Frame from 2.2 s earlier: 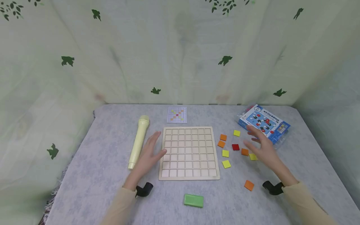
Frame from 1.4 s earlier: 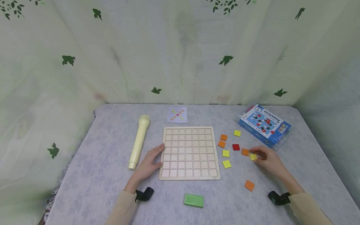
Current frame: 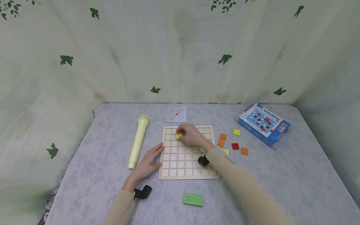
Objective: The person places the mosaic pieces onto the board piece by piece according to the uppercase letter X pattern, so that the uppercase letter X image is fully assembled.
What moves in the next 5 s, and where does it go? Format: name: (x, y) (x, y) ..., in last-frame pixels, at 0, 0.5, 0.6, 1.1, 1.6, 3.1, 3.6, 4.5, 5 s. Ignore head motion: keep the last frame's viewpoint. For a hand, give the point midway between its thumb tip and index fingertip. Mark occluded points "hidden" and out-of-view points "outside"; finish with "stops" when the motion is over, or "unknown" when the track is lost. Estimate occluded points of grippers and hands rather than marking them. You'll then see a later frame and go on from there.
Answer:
orange square tile: (223, 136) (223, 136) (223, 136) (223, 136) (222, 137) (201, 136) stops
yellow square tile: (226, 152) (226, 152) (226, 152) (226, 152) (226, 152) (226, 152) (225, 152) (185, 143) (181, 143)
right hand: (173, 136) (169, 136) (169, 136) (203, 131) (218, 137) (220, 138) (220, 153) (181, 142) (178, 141)

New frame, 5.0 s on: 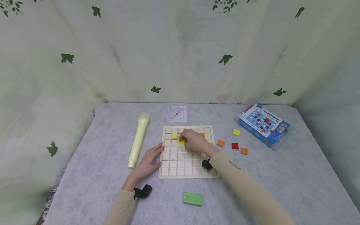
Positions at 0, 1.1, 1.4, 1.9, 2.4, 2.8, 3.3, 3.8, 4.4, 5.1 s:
orange square tile: (221, 143) (204, 142) (195, 142) stops
red square tile: (235, 146) (235, 146) (235, 146) (234, 146) (234, 146) (208, 145) (188, 149) stops
orange square tile: (244, 151) (244, 151) (244, 151) (244, 151) (244, 151) (244, 151) (244, 151) (244, 151) (231, 150) (216, 150)
right hand: (178, 140) (198, 142) (189, 142) (207, 140) (228, 146) (202, 146) (183, 149) (186, 146) (225, 148) (210, 150)

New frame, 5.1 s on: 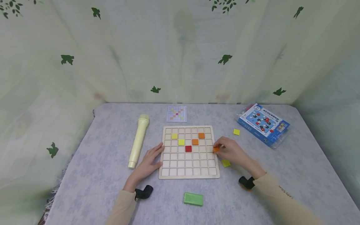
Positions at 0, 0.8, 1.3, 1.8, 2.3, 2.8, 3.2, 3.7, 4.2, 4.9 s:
orange square tile: (216, 150) (181, 157) stops
yellow square tile: (226, 163) (226, 163) (226, 163) (224, 160) (199, 156) stops
orange square tile: (247, 189) (247, 189) (247, 189) (247, 189) (247, 189) (247, 189) (247, 189) (246, 180) (230, 166) (176, 162)
right hand: (210, 150) (174, 157) (208, 153) (218, 161) (194, 156) (202, 154) (233, 168) (236, 179) (222, 166) (169, 163)

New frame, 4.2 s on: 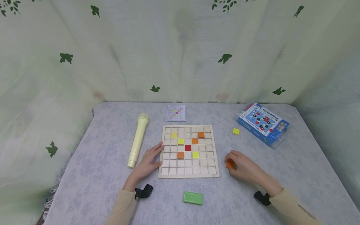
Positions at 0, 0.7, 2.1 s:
orange square tile: (229, 165) (176, 161) (173, 163)
right hand: (221, 166) (169, 162) (226, 134)

